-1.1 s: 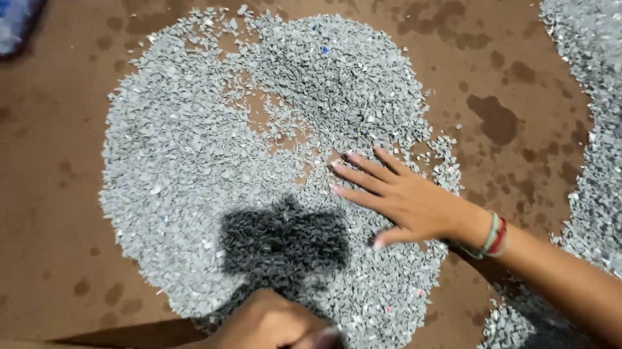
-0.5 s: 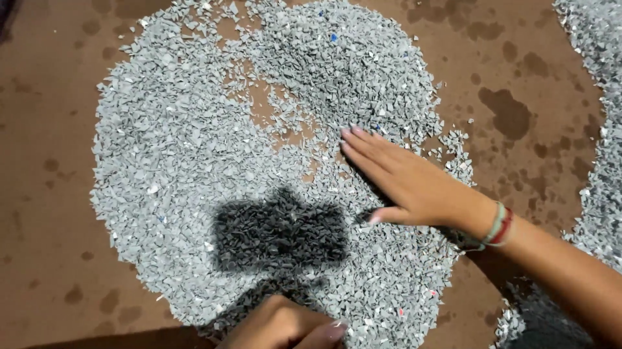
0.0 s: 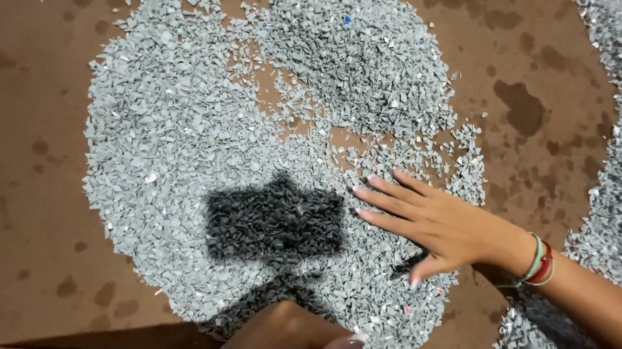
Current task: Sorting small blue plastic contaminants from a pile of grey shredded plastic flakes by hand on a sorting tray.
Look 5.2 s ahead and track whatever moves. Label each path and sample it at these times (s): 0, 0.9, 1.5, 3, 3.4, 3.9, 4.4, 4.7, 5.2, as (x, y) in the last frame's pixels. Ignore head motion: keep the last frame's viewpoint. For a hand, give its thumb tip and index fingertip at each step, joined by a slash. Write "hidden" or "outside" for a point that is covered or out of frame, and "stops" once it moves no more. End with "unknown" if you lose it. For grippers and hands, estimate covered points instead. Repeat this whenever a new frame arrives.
right hand: (409, 289)/(356, 209) (368, 257)/(327, 178) (329, 140)/(328, 126) (316, 199)/(323, 184) (307, 170)/(301, 153) (308, 167)/(300, 153) (309, 175)/(303, 159) (309, 173)/(301, 158) (309, 167)/(304, 154)

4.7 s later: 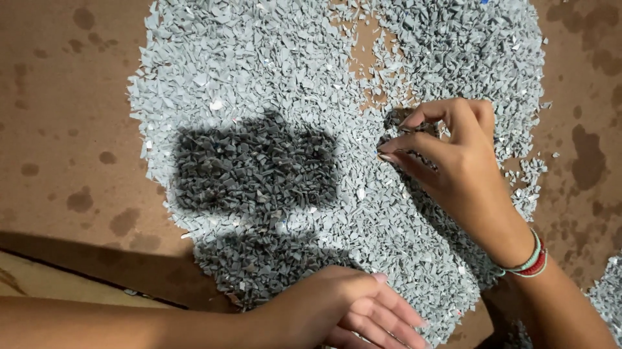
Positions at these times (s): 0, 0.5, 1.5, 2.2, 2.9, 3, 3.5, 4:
right hand: (388, 162)/(389, 144) (387, 155)/(392, 140) (388, 161)/(391, 142) (401, 176)/(408, 153) (389, 158)/(392, 136) (389, 156)/(392, 136) (390, 157)/(392, 137) (388, 163)/(390, 142)

